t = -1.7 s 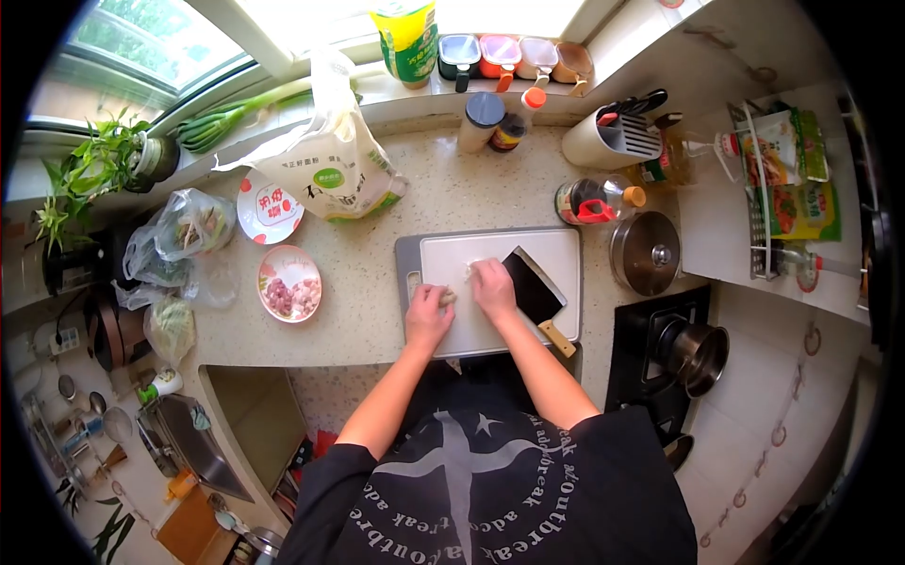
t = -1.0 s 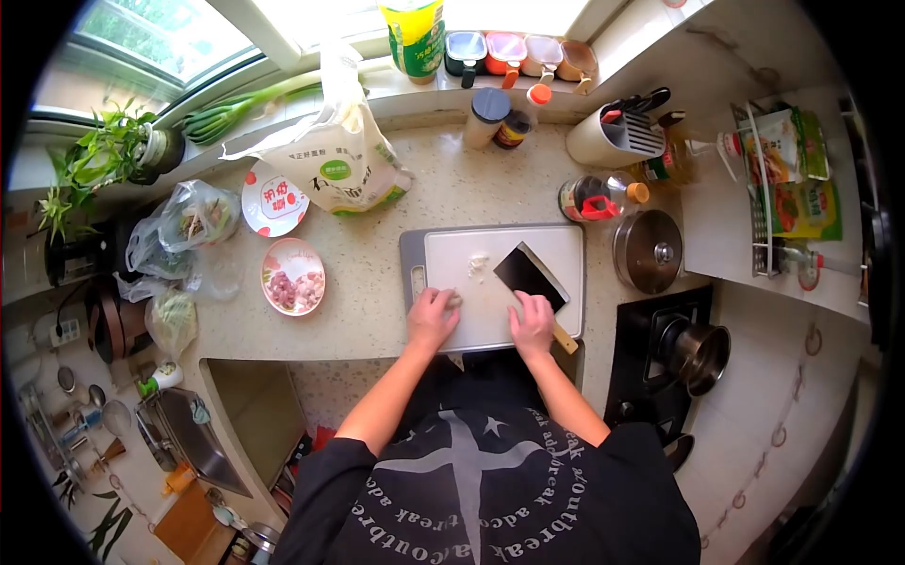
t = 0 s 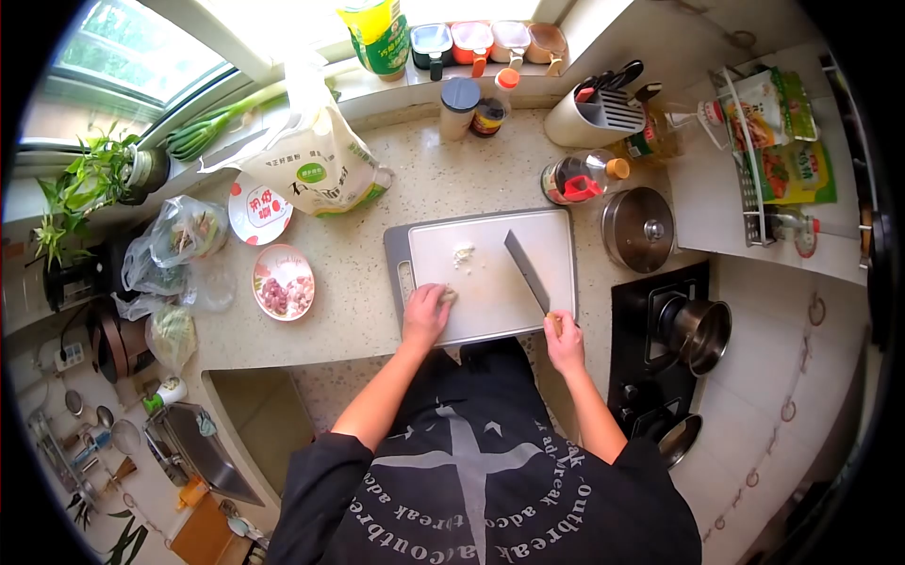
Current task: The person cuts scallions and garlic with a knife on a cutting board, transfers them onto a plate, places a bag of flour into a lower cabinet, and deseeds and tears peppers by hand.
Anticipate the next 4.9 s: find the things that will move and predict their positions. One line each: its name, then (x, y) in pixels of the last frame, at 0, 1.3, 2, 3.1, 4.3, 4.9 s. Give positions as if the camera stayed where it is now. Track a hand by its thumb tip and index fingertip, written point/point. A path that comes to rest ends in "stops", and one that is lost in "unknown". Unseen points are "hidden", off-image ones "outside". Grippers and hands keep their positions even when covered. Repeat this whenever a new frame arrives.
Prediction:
cleaver with wooden handle: (532, 280) hidden (480, 318) stops

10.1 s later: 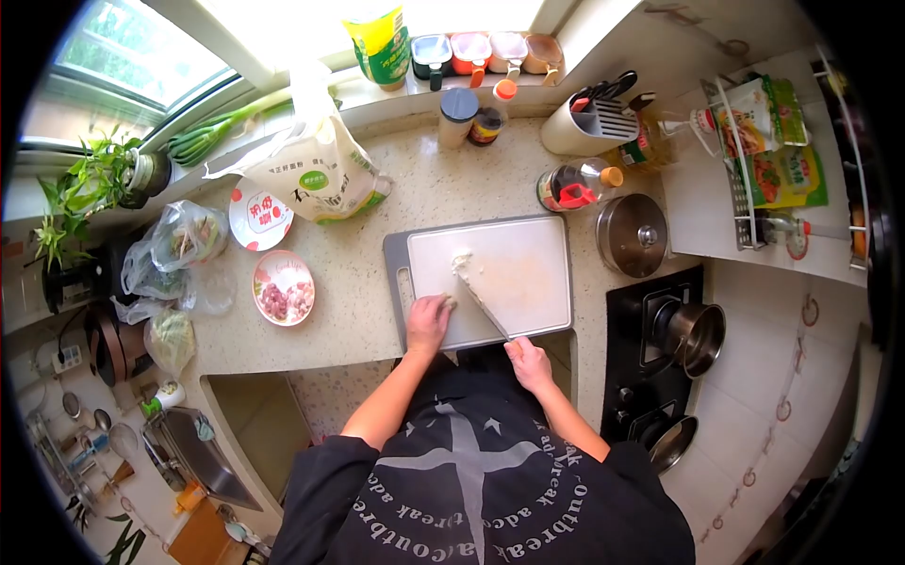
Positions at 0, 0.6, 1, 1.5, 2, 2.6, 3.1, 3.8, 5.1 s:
cleaver with wooden handle: (486, 309) (493, 315) (493, 314) (528, 304) (511, 287) (536, 264) stops
knob of ginger: (450, 302) (450, 301) (449, 300) (449, 299) (449, 299) (450, 294) (386, 278) (239, 138) (259, 127)
left hand: (447, 307)/(444, 298) (475, 296)/(459, 293) (464, 275)/(448, 276) (431, 276)/(423, 278) (435, 311)/(431, 307) (455, 301)/(448, 286) (396, 281)/(381, 271) (249, 140)/(238, 130) (381, 282)/(373, 261)
right hand: (504, 346)/(514, 348) (499, 341)/(520, 335) (506, 344)/(527, 337) (545, 340)/(548, 342) (526, 313)/(537, 310) (544, 305)/(559, 296) (542, 305)/(558, 294) (499, 313)/(507, 294) (482, 290)/(496, 267)

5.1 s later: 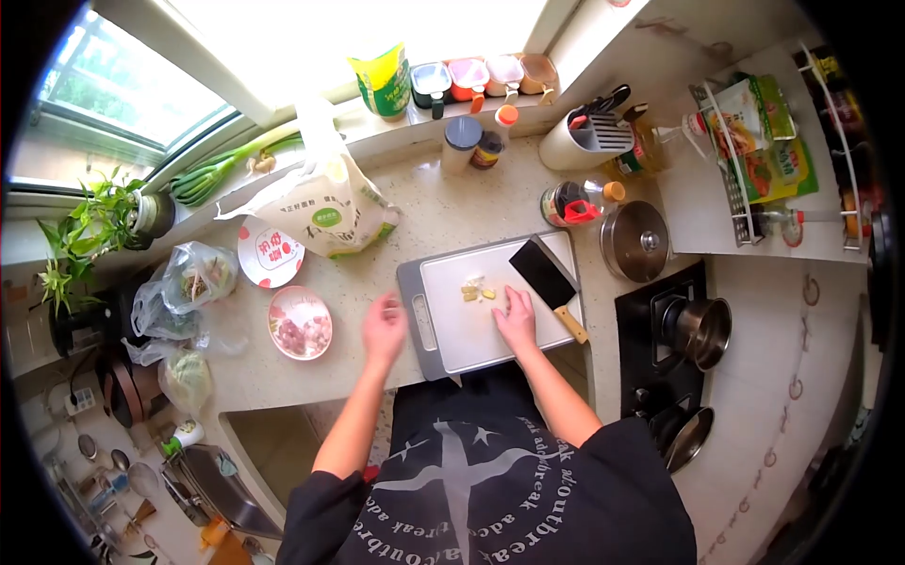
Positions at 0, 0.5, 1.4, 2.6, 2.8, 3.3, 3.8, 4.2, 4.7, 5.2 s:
small pile of chopped garlic and ginger: (475, 290) (476, 283) (468, 295) (303, 303) stops
left hand: (399, 311)/(389, 291) (472, 290)/(470, 273) (470, 298)/(467, 291) (301, 310)/(299, 299) (298, 311)/(297, 301) (290, 308)/(288, 299) (355, 310)/(354, 294) (462, 309)/(461, 291) (472, 292)/(470, 280) (470, 283)/(471, 277)
right hand: (496, 310)/(508, 286) (484, 288)/(483, 270) (472, 294)/(472, 286) (305, 303)/(302, 297) (306, 303)/(305, 299) (352, 316)/(353, 310) (486, 317)/(496, 295) (479, 298)/(482, 275) (481, 281)/(482, 280) (486, 286)/(486, 280)

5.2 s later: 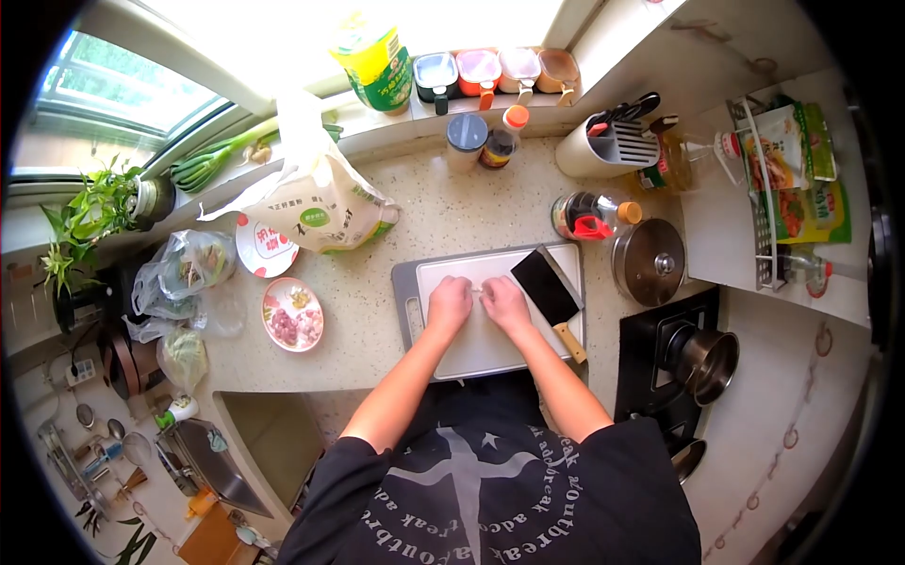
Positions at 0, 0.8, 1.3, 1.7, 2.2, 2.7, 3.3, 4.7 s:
left hand: (467, 291)/(469, 284) (475, 295)/(472, 292) (477, 295)/(476, 293) (475, 298)/(475, 295) (427, 307)/(422, 301) (312, 314)/(311, 312) (286, 304)/(284, 297) (256, 326)/(255, 319)
right hand: (484, 295)/(484, 289) (483, 294)/(486, 292) (483, 294)/(485, 292) (480, 297)/(483, 295) (428, 304)/(432, 301) (317, 312)/(319, 306) (308, 291)/(306, 286) (297, 297)/(295, 294)

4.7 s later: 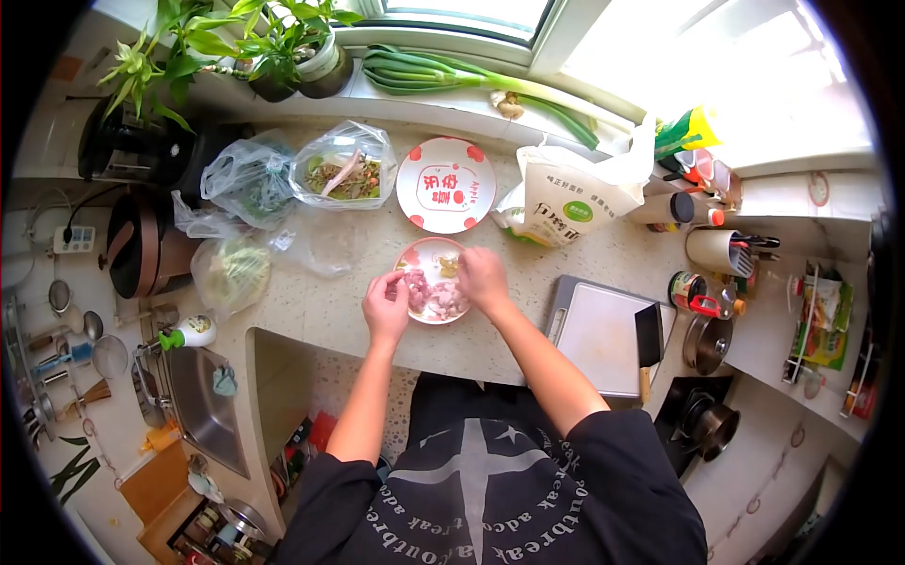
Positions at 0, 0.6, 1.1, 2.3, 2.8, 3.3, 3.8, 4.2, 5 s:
white and grey cutting board: (605, 338) (605, 338) (605, 338) (566, 327) stops
white flour bag with green logo: (575, 196) (575, 196) (575, 196) (575, 196) (575, 196) (579, 210) (613, 267) (625, 447) (563, 455)
left hand: (402, 281)/(401, 272) (483, 303)/(484, 293) (549, 341)/(542, 313) (496, 326)/(483, 318) (614, 248)/(621, 210) (622, 189)/(610, 176) (666, 302)/(656, 292) (658, 536)/(654, 510) (563, 500)/(560, 492)
right hand: (462, 267)/(464, 263) (541, 342)/(553, 346) (629, 385)/(640, 378) (618, 371)/(629, 362) (615, 382)/(636, 363) (609, 383)/(637, 363) (606, 409)/(633, 409) (587, 475)/(582, 462) (601, 481)/(611, 472)

